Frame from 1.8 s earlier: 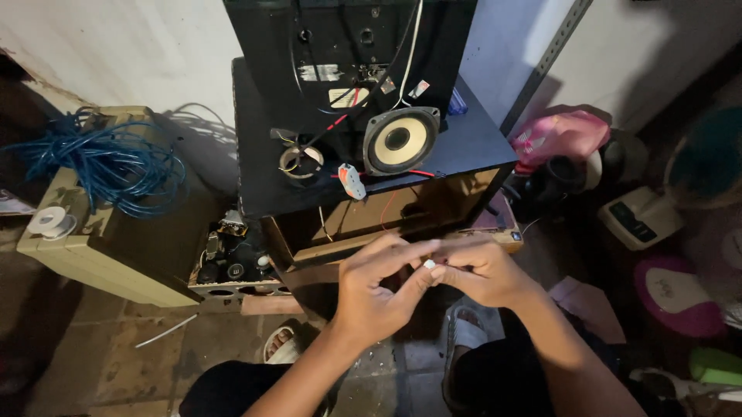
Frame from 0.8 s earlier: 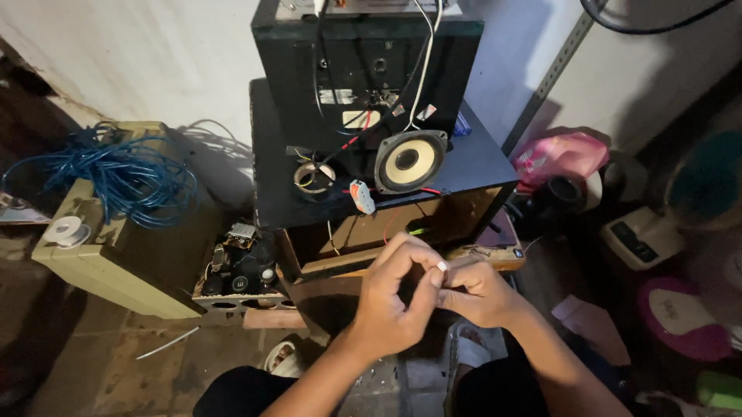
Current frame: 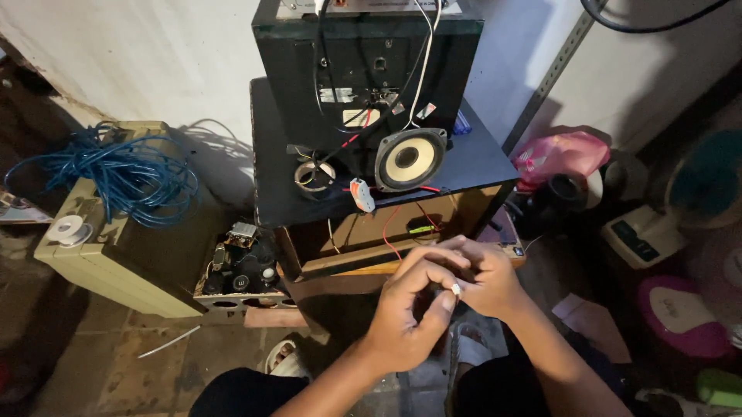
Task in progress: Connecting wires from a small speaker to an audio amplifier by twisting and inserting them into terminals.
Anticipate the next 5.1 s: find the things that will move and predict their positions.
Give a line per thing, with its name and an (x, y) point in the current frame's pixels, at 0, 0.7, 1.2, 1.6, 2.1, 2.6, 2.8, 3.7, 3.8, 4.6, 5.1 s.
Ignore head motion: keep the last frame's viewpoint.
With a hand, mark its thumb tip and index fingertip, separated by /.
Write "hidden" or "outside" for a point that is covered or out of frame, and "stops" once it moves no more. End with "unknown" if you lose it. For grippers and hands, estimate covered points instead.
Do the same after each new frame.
red wire with white connector: (454, 288) (447, 280) (451, 283) (392, 284) (393, 285) (419, 279) (425, 282) (417, 286) (418, 286) (382, 263) (392, 257)
left hand: (449, 291)/(457, 290) (441, 282)/(451, 287) (446, 286)/(452, 291) (397, 293)/(399, 292) (391, 275)/(391, 271) (412, 261)/(402, 265) (410, 258)/(398, 265) (424, 260)/(420, 252) (423, 261)/(418, 254) (349, 283)/(343, 289) (355, 294)/(353, 301)
right hand: (438, 271)/(442, 268) (435, 275)/(454, 275) (440, 279)/(448, 275) (524, 220)/(512, 219) (480, 245)/(472, 237) (455, 236)/(454, 228) (441, 233)/(444, 227) (460, 228)/(456, 223) (459, 229)/(458, 223) (404, 262)/(413, 269) (401, 271)/(400, 281)

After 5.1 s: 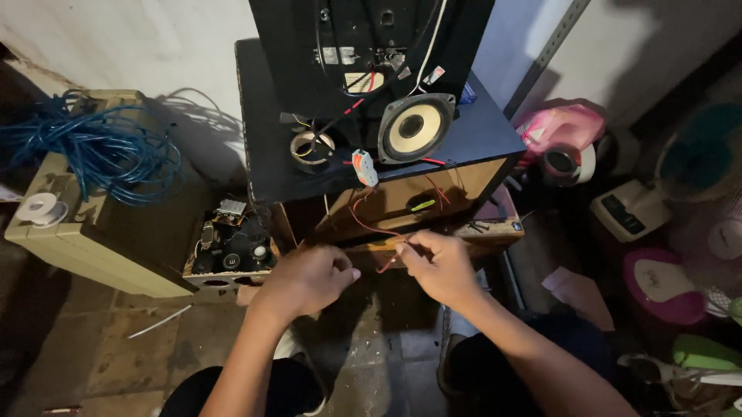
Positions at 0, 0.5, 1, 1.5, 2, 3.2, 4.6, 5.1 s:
red wire with white connector: (391, 234) (408, 292) (411, 312) (426, 308) (450, 258) (509, 276) (499, 286) (506, 260)
left hand: (355, 273)/(352, 279) (435, 260)/(438, 248) (436, 259)/(438, 255) (429, 254)/(432, 249) (387, 281)/(400, 286) (463, 330)/(465, 324) (456, 289)/(454, 281) (484, 356)/(487, 349)
right hand: (401, 248)/(400, 258) (414, 270)/(418, 283) (403, 293)/(425, 310) (415, 293)/(435, 308) (517, 241)/(515, 249) (538, 212)/(549, 220) (509, 215)/(506, 211) (501, 220)/(503, 217)

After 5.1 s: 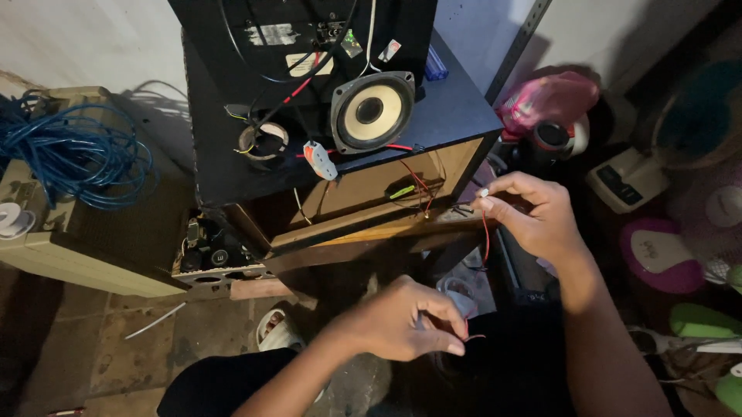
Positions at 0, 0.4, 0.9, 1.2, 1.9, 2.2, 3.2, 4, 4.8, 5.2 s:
red wire with white connector: (487, 246) (480, 251) (441, 285) (458, 285) hidden hidden hidden hidden hidden hidden
left hand: (464, 348)/(467, 340) (468, 334)/(464, 328) (433, 261)/(427, 257) (446, 270)/(440, 268) (424, 310)/(437, 293) (415, 317)/(439, 302) outside/(50, 267) (218, 81)/(232, 81) (203, 101)/(226, 105) (192, 108)/(210, 105)
right hand: (482, 203)/(484, 199) (492, 210)/(490, 208) (435, 269)/(434, 260) (446, 259)/(449, 267) (573, 238)/(569, 245) (596, 284)/(593, 284) (604, 230)/(613, 251) (478, 155)/(493, 148) (475, 149)/(494, 148) (483, 97)/(491, 97)

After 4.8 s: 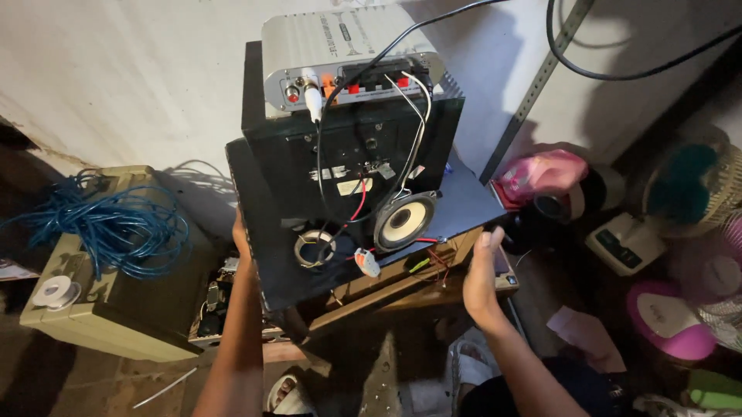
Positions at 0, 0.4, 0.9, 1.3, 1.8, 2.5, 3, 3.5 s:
left hand: (249, 194)/(265, 193) (242, 203)/(253, 196) (243, 207)/(243, 202) (234, 200)/(228, 192) (240, 214)/(219, 202) (471, 323)/(463, 316) (451, 272)/(440, 263) (455, 260)/(448, 257)
right hand: (487, 236)/(503, 230) (494, 199)/(499, 192) (493, 183)/(487, 175) (493, 185)/(481, 181) (497, 206)/(496, 196) (455, 250)/(457, 243) (461, 240)/(459, 236) (461, 240)/(458, 238)

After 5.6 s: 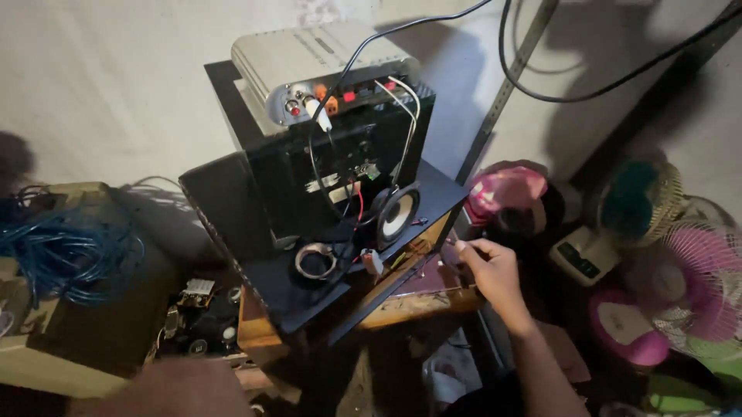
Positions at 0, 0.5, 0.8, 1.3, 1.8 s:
open black wooden speaker cabinet: (336, 272) (336, 272) (343, 270) (342, 264) (345, 256)
left hand: (270, 397)/(241, 411) (181, 206)/(171, 203) (211, 215)/(221, 217) (205, 188)/(226, 203) (198, 185)/(227, 171)
right hand: (459, 246)/(456, 254) (485, 227)/(477, 210) (471, 222)/(461, 204) (471, 234)/(466, 212) (470, 239)/(463, 214)

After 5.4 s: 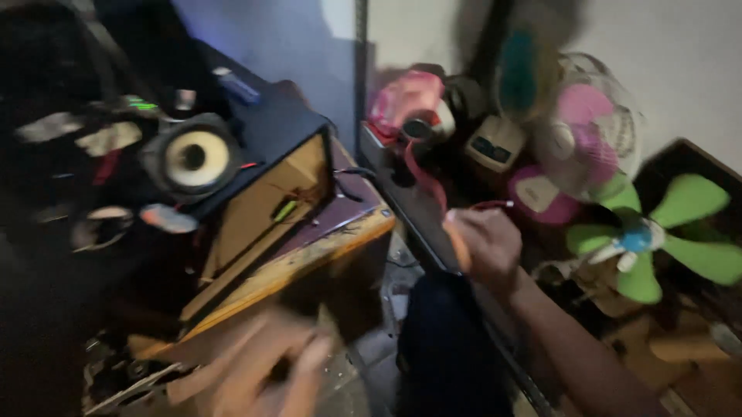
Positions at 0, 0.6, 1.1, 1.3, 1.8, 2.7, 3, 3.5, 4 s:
red wire with white connector: (435, 191) (317, 339) (316, 312) (313, 322) (327, 324) (314, 328) stops
left hand: outside/(357, 382) (257, 302)/(298, 303) (264, 307)/(302, 307) (278, 301)/(312, 301) (307, 300)/(316, 301) (297, 291)/(294, 288) (312, 288)/(308, 286) (306, 290)/(303, 290) (303, 288)/(300, 290)
right hand: (451, 221)/(443, 216) (336, 319)/(332, 317) (340, 289)/(336, 285) (338, 298)/(335, 291) (340, 321)/(329, 308) (338, 256)/(326, 248) (221, 108)/(208, 96) (125, 78)/(130, 85) (166, 71)/(152, 63)

